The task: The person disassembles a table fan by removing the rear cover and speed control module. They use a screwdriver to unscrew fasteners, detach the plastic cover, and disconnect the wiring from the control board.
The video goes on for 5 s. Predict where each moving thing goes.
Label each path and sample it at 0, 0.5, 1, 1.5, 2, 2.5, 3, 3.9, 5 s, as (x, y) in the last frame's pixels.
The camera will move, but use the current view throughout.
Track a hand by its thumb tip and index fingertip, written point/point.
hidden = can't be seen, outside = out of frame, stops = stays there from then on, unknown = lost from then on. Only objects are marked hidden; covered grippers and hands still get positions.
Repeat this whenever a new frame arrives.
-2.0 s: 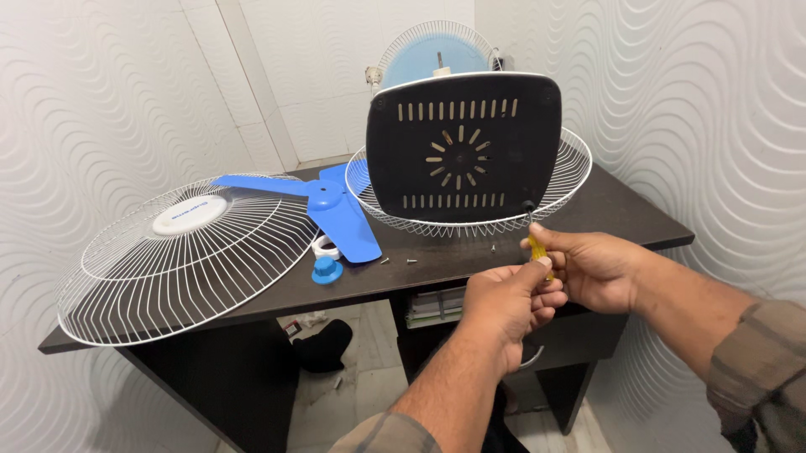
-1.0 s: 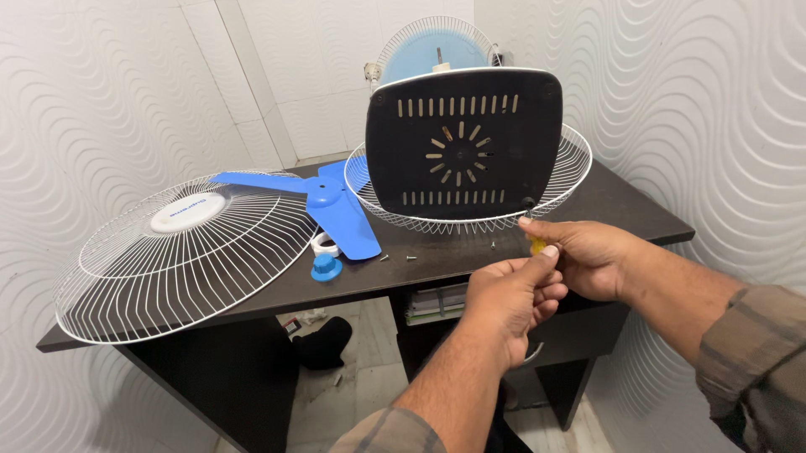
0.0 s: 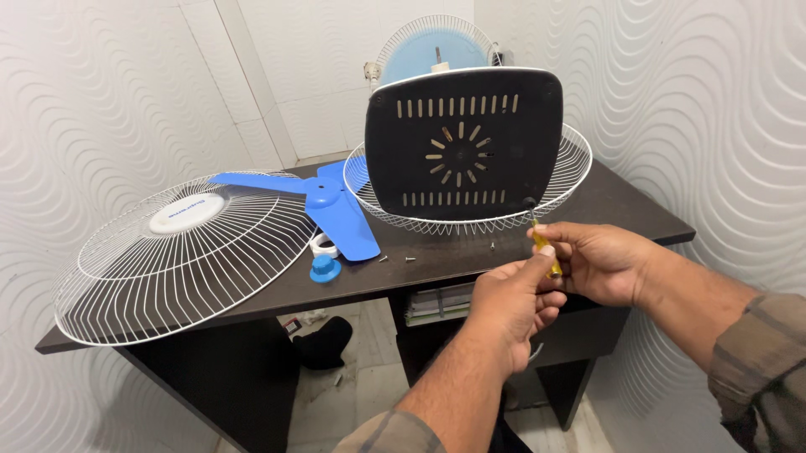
left hand: (550, 246)/(558, 269) (555, 254)/(562, 262) (542, 248)/(560, 263) (561, 245)/(559, 269) (541, 252)/(561, 261) (564, 252)/(561, 272) (546, 254)/(559, 259) (545, 266)/(560, 269) (547, 249)/(561, 271)
right hand: (539, 226)/(532, 239) (529, 221)/(547, 247) (542, 227)/(532, 238) (531, 222)/(536, 245) (540, 227)/(522, 238) (533, 224)/(542, 239) (540, 220)/(520, 231) (540, 224)/(524, 235) (526, 229)/(533, 247)

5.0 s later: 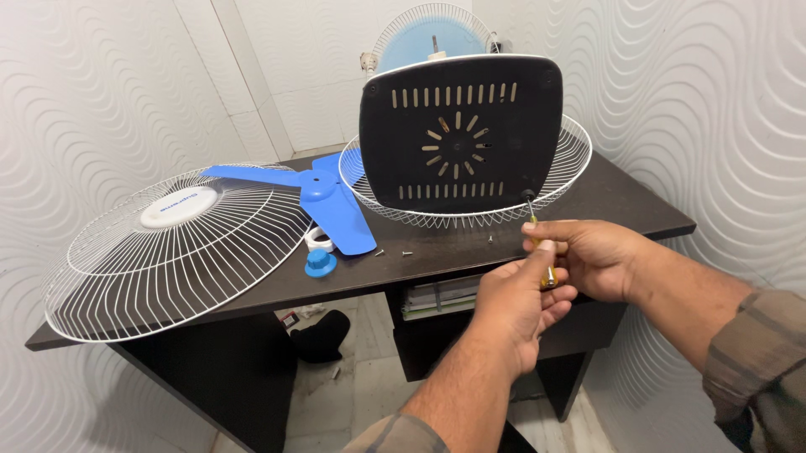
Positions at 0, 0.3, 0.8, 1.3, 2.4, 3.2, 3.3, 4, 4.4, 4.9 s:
yellow-handled screwdriver: (539, 245) (541, 245) (539, 246) (540, 242) (478, 232) (366, 213) (368, 214) stops
left hand: (546, 245)/(560, 267) (561, 259)/(557, 267) (537, 255)/(555, 254) (553, 252)/(563, 263) (491, 244)/(505, 268) (376, 207)/(376, 188) (379, 210)/(376, 190) (390, 212)/(380, 195) stops
right hand: (524, 224)/(531, 243) (523, 220)/(536, 237) (537, 223)/(519, 231) (524, 214)/(530, 237) (545, 199)/(541, 215) (525, 197)/(542, 210) (527, 197)/(543, 208) (529, 200)/(542, 203) (530, 198)/(543, 203) (527, 198)/(537, 210)

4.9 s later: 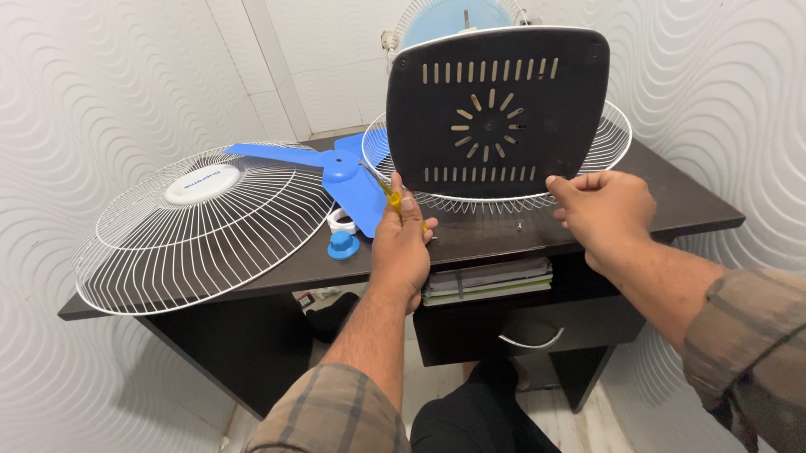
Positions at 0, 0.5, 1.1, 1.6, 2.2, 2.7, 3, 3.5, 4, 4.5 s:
black rubber foot with screw: (560, 179) (572, 179) (569, 177) (571, 176) (574, 178) (577, 179) (575, 182) (582, 201) (598, 213) (598, 212)
right hand: (553, 183)/(562, 196) (566, 184)/(580, 181) (567, 178)/(572, 187) (560, 181)/(583, 179) (568, 183)/(577, 180) (573, 180)/(579, 183) (580, 182)/(577, 186) (584, 204)/(590, 203) (596, 217)/(604, 212) (594, 220)/(608, 213)

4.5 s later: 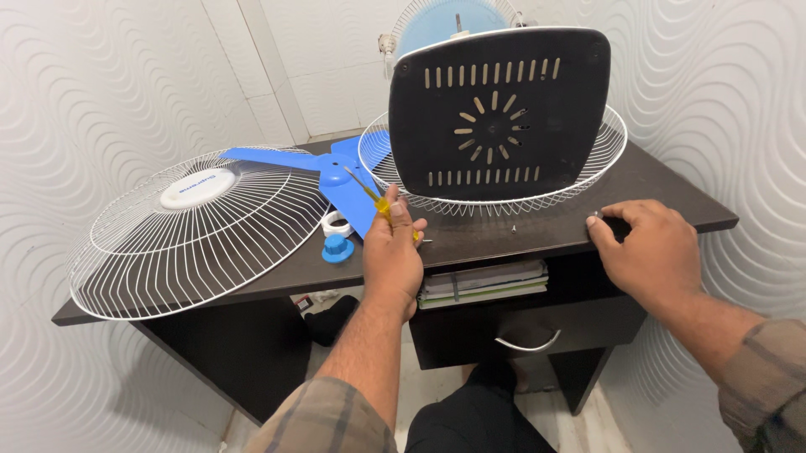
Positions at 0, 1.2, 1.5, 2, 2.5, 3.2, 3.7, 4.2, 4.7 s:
yellow-handled screwdriver: (382, 204) (619, 167) (618, 167) stops
black vented fan base cover: (495, 117) (495, 117) (496, 118) (498, 116) (499, 119) (498, 116) (502, 117) (505, 120) (517, 136)
left hand: (396, 203)/(395, 189) (454, 195)/(431, 179) (432, 197)/(398, 169) (428, 199)/(408, 181) (424, 194)/(399, 171) (428, 202)/(405, 188) (423, 197)/(410, 190) (416, 190)/(411, 195) (392, 167)/(412, 190)
right hand: (593, 223)/(607, 215) (579, 171)/(590, 176) (566, 173)/(591, 160) (564, 172)/(590, 161) (568, 171)/(592, 164) (567, 175)/(588, 171) (566, 172)/(592, 172) (564, 171)/(593, 173) (560, 171)/(602, 143)

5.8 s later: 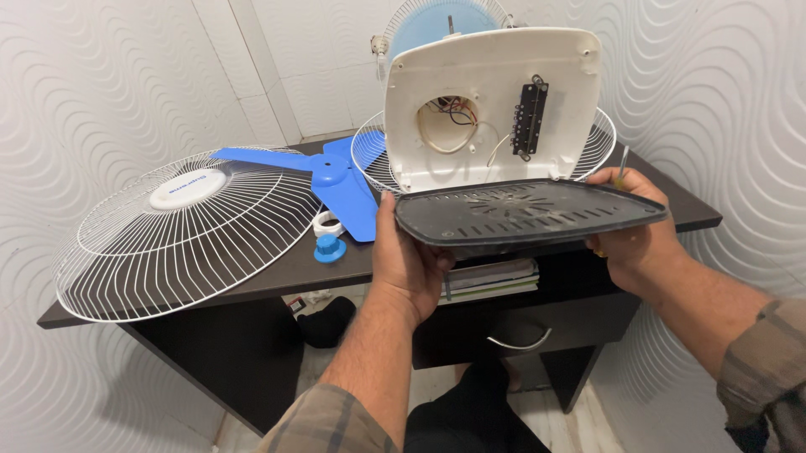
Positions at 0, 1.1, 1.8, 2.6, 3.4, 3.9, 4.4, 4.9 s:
yellow-handled screwdriver: (620, 180) (614, 202) (603, 184) (526, 197) (490, 210) (496, 209) (500, 211) (506, 211)
black vented fan base cover: (523, 210) (509, 205) (477, 227) (401, 229) (270, 209) (199, 201) (179, 220) (207, 207)
left hand: (383, 189)/(432, 194) (366, 189)/(423, 188) (344, 196)/(414, 187) (306, 253)/(342, 233) (222, 248)/(233, 229) (193, 208)/(180, 203) (188, 220)/(179, 242) (219, 219)/(258, 231)
right hand: (575, 203)/(588, 183) (593, 190)/(582, 181) (557, 181)/(540, 194) (494, 183)/(483, 192) (459, 187)/(463, 193) (463, 185)/(468, 190) (469, 187)/(473, 192) (475, 185)/(477, 190)

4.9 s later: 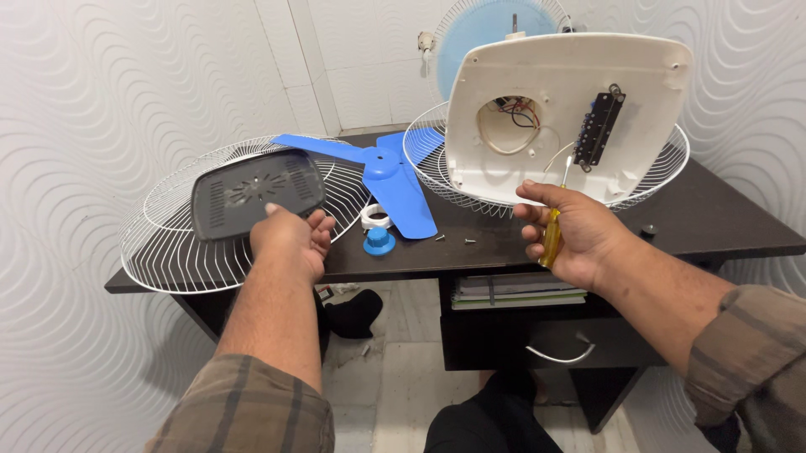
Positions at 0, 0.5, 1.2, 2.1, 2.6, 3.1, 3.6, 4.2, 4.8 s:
yellow-handled screwdriver: (554, 216) (554, 216) (584, 230) (672, 218) (670, 222) (655, 229) (523, 247) (495, 247) (523, 237)
black rubber foot with screw: (647, 232) (647, 232) (647, 232) (647, 232) (645, 224) (635, 228) (557, 237) (470, 246) hidden
left hand: (267, 204)/(301, 219) (270, 210)/(288, 230) (379, 223)/(381, 237) (590, 294)/(571, 228) (608, 280)/(572, 224) (572, 290)/(536, 235) (468, 288)/(449, 245) (469, 299)/(447, 244) (519, 288)/(482, 231)
right hand: (524, 188)/(524, 193) (525, 186)/(524, 192) (558, 193)/(560, 207) (631, 232)/(655, 216) (633, 230)/(647, 213) (633, 231)/(638, 225) (509, 251)/(508, 246) (479, 256)/(480, 230) (509, 252)/(506, 229)

